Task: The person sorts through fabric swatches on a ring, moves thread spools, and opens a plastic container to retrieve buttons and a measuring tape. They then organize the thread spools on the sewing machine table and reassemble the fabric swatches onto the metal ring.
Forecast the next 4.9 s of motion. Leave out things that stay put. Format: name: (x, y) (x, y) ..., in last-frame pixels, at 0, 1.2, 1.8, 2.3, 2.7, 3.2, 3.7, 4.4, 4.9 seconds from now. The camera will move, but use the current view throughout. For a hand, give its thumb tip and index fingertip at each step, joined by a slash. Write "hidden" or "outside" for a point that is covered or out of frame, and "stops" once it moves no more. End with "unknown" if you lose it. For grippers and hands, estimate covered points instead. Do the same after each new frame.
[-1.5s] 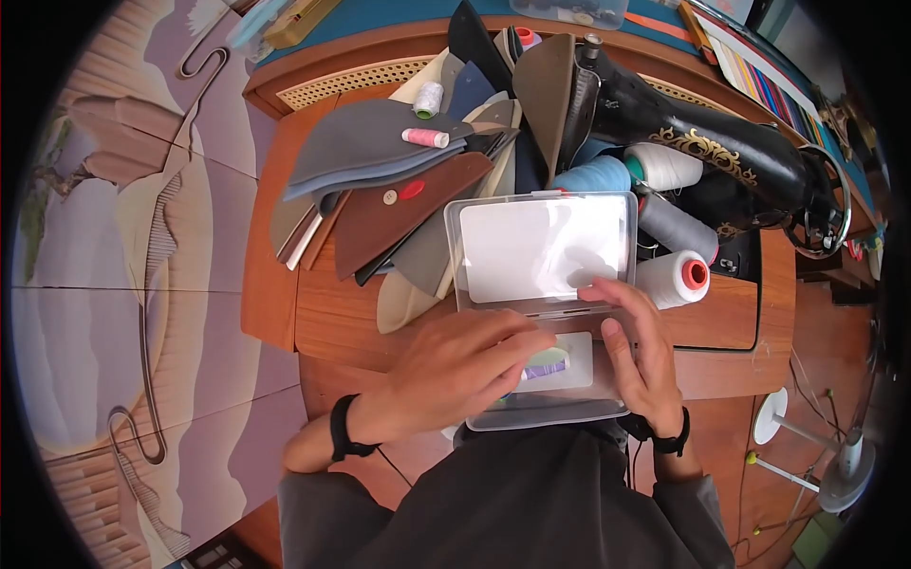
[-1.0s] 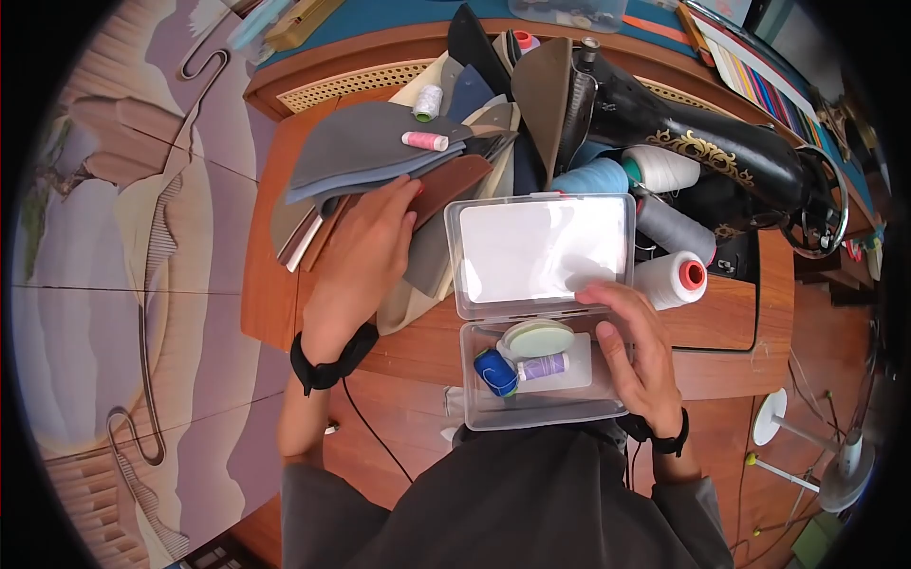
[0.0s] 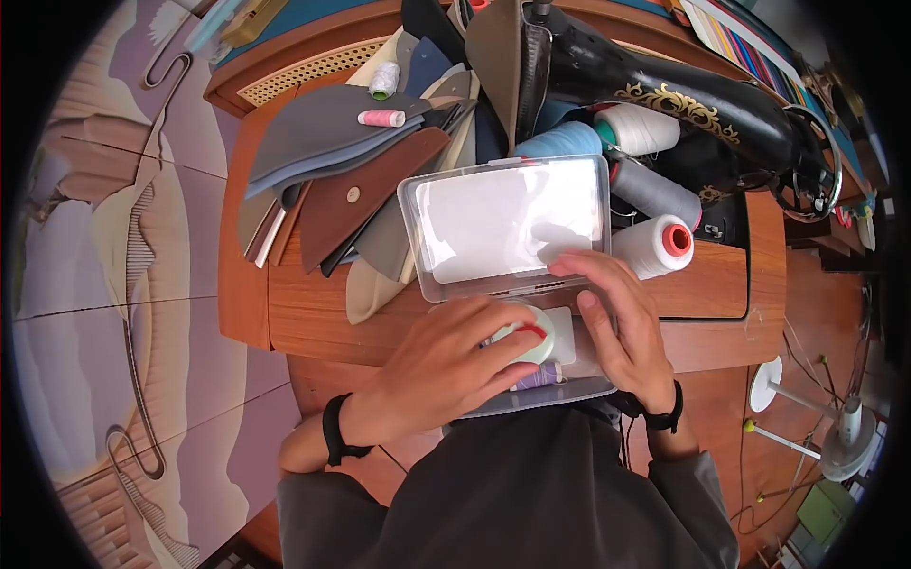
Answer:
clear rectangular plastic box with labeled lid: (524, 320) (521, 318) (520, 316) (514, 316) (515, 322) (518, 346) (520, 339) (515, 336) (497, 340)
red button: (531, 331) (571, 305) (571, 305) (571, 305) (571, 305) hidden hidden hidden hidden
small pink thread spool: (382, 118) (395, 76) (384, 293) (526, 354) (526, 354) hidden hidden hidden hidden
small white thread spool: (383, 81) (391, 57) (421, 236) (573, 346) (573, 346) hidden hidden hidden hidden
left hand: (518, 361)/(533, 343) (406, 80)/(388, 68) (432, 262)/(434, 207) (495, 396)/(496, 352) (500, 424)/(446, 324) (497, 433)/(435, 319) (491, 408)/(458, 326) (488, 400)/(446, 306) (472, 418)/(422, 320)
right hand: (588, 295)/(568, 264) (590, 298)/(568, 268) (597, 291)/(602, 231) (604, 292)/(596, 250) (581, 298)/(603, 227) (580, 363)/(576, 332) (550, 394)/(572, 319) (547, 398)/(549, 367) (548, 400)/(542, 378)

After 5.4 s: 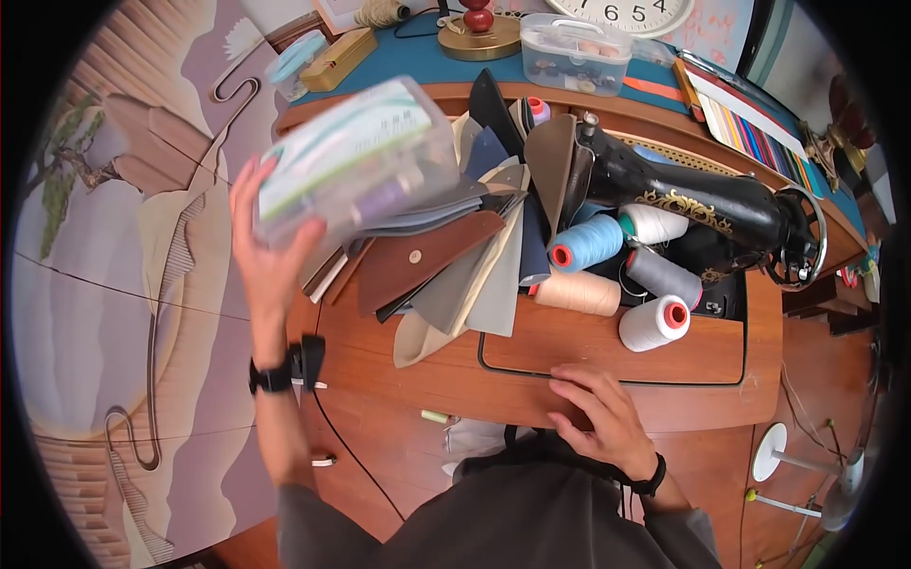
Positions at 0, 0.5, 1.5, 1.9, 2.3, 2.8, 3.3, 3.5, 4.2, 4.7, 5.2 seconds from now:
clear rectangular plastic box with labeled lid: (356, 159) (397, 53) (388, 55) stops
large white thread cone with red core: (653, 323) (653, 323) (653, 323) (667, 330) (716, 336) stops
stack of gray, blue and brown fabric swatches: (413, 216) (413, 216) (413, 216) (413, 216) (413, 216) (400, 202) (400, 202) (391, 205) (400, 234) stops
open metal binder ring: hidden hidden hidden hidden hidden hidden hidden hidden (635, 284) (608, 344) (600, 348)
left hand: (323, 218)/(275, 161) (380, 66)/(348, 50) (406, 164)/(403, 133) (465, 286)/(462, 246) (451, 294)/(444, 258) (453, 245)/(430, 194) (439, 231)/(429, 209) (411, 216)/(398, 216) (426, 260)/(425, 226) (401, 259)/(404, 234) (391, 280)/(389, 267)
right hand: (557, 418)/(555, 385) (555, 406)/(554, 372) (672, 351)/(726, 313) (656, 353)/(684, 306) (710, 352)/(748, 313) (645, 252)/(647, 235) (632, 247)/(636, 240) (632, 243)/(637, 237) (657, 295)/(661, 285) (623, 343)/(622, 336) (614, 344)/(612, 338)

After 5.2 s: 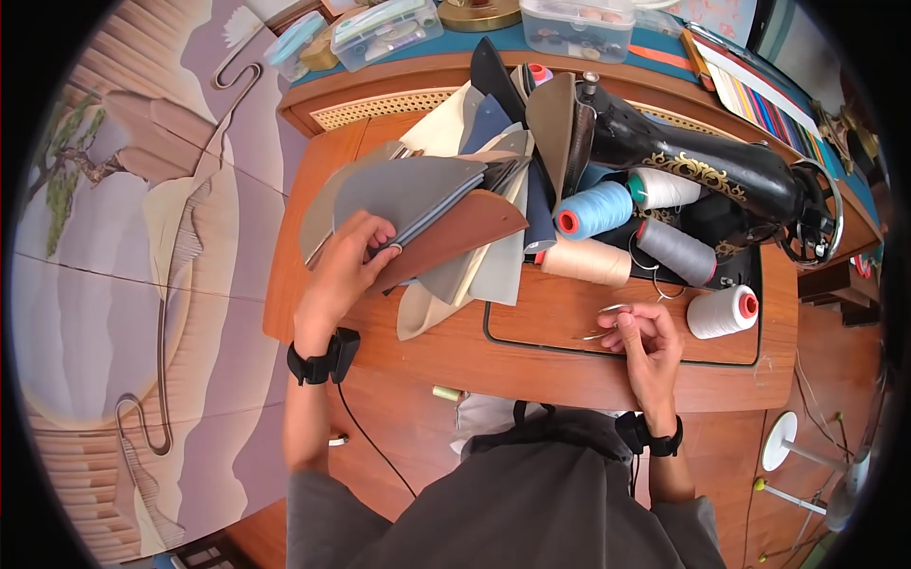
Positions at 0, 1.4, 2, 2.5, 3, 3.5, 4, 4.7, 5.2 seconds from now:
stack of gray, blue and brown fabric swatches: (406, 203) (420, 209) (414, 198) (416, 193) (423, 211) (412, 218) stops
small dark button with brass rim: (394, 248) hidden (545, 308) stops
clear oval container with white handle: (576, 28) (576, 28) (576, 28) (576, 28) (576, 28) (576, 28) (573, 20) (624, 168) (664, 393)
left hand: (392, 250)/(390, 236) (543, 333)/(558, 320) (470, 205)/(461, 176) (443, 184)/(440, 171) (484, 216)/(474, 175) (494, 308)/(483, 213) (493, 307)/(474, 220) (492, 351)/(477, 292) (572, 363)/(615, 341)
right hand: (624, 316)/(622, 310) (619, 315)/(621, 300) (614, 319)/(621, 304) (613, 319)/(619, 302) (618, 323)/(635, 289) (666, 110)/(654, 20) (606, 47)/outside (684, 306)/(702, 84) (675, 437)/(705, 369)

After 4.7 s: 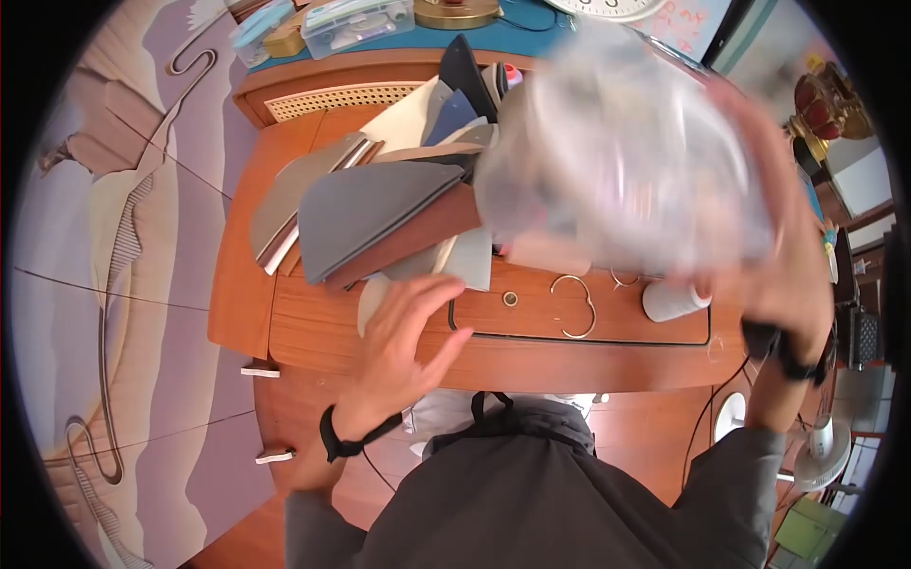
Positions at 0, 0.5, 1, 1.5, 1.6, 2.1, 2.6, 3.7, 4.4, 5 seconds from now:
clear oval container with white handle: (626, 156) (633, 371) (600, 344) (594, 337) (594, 342) (597, 345) (610, 350) (595, 328) (603, 331) (607, 326)
small brass binder clip: hidden hidden hidden hidden hidden hidden (578, 337) (578, 336) (645, 270) (563, 339)
left hand: (470, 340)/(458, 279) (541, 350)/(581, 326) (560, 388)/(559, 305) (567, 386)/(548, 308) (566, 387)/(553, 310) (563, 389)/(554, 305) (566, 392)/(565, 306) (571, 390)/(561, 306) (561, 384)/(570, 310) (563, 369)/(560, 310)
right hand: (677, 273)/(693, 96) (647, 411)/(670, 344) (612, 375)/(664, 306) (605, 379)/(597, 374) (601, 378)/(593, 375) (602, 380)/(590, 380) (625, 386)/(606, 404) (610, 373)/(613, 350) (669, 289)/(673, 278) (593, 343)/(598, 329)

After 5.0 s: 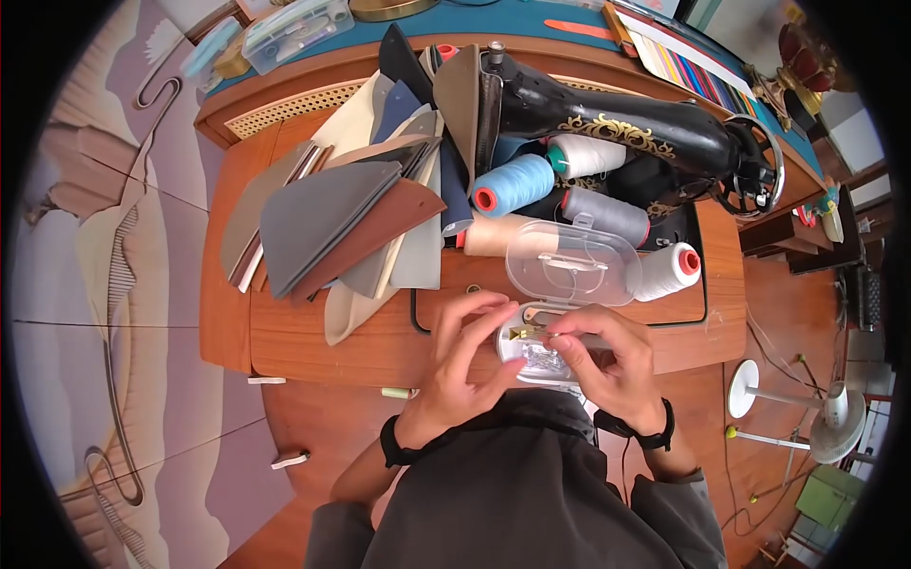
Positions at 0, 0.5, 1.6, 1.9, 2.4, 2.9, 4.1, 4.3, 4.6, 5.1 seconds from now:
clear oval container with white handle: (567, 320) (574, 318) (571, 318) (565, 321) (568, 330) (569, 328) (567, 333) (568, 336) (568, 337) (549, 335)
white oval divided tray: (552, 346) (552, 346) (552, 346) (552, 346) (552, 346) (552, 346) (552, 346) (552, 346) (566, 355) (580, 342)
small brass binder clip: (525, 334) (330, 167) hidden hidden hidden hidden hidden hidden hidden hidden
left hand: (526, 366)/(512, 306) (342, 166)/(341, 155) (457, 242)/(464, 186) (527, 378)/(515, 300) (535, 389)/(521, 313) (469, 325)/(480, 288) (543, 397)/(526, 310) (536, 392)/(527, 314) (534, 391)/(527, 316) (536, 394)/(502, 293)
right hand: (553, 339)/(556, 324) (548, 385)/(559, 332) (551, 390)/(556, 339) (596, 355)/(601, 332) (609, 361)/(608, 344) (622, 364)/(618, 347) (616, 355)/(616, 343) (606, 373)/(612, 337) (595, 397)/(596, 329) (595, 388)/(599, 297)

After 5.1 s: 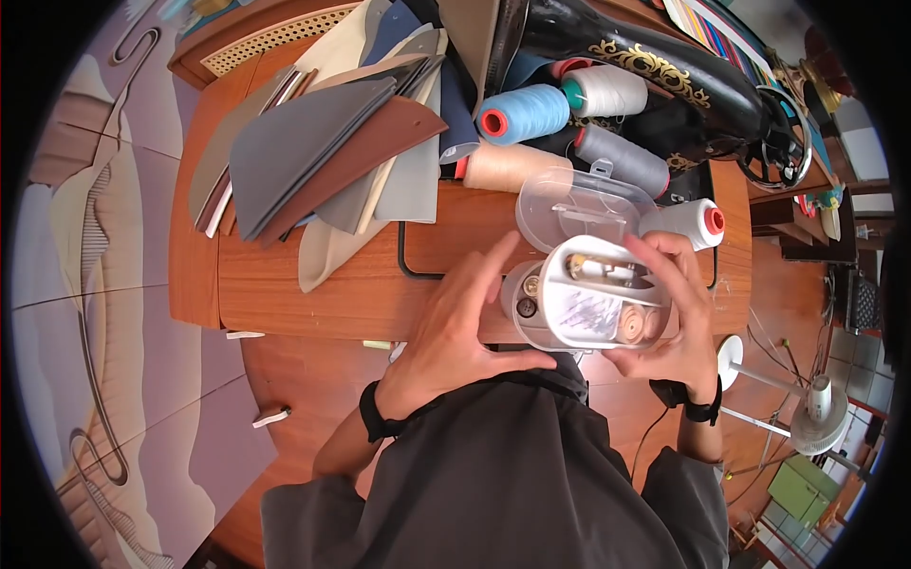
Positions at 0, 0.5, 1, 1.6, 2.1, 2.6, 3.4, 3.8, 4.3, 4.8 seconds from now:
clear oval container with white handle: (567, 284) (571, 282) (585, 277) (588, 280) (588, 281) (590, 281) (574, 274) (584, 307) stops
white oval divided tray: (605, 294) (624, 271) (595, 299) (591, 303) (591, 306) (593, 305) (573, 313) stops
left hand: (545, 353)/(512, 230) (536, 342)/(576, 309) (556, 349)/(534, 248) (550, 351)/(538, 250) (552, 350)/(543, 249) (548, 357)/(543, 255) (538, 361)/(521, 263) (534, 366)/(502, 250) (541, 376)/(510, 256) (532, 360)/(511, 251)
right hand: (612, 350)/(626, 245) (617, 336)/(664, 220) (606, 350)/(634, 250) (607, 362)/(628, 266) (606, 362)/(628, 270) (608, 362)/(625, 268) (639, 294)/(665, 224) (649, 340)/(629, 277) (603, 347)/(609, 299) (593, 359)/(619, 286)

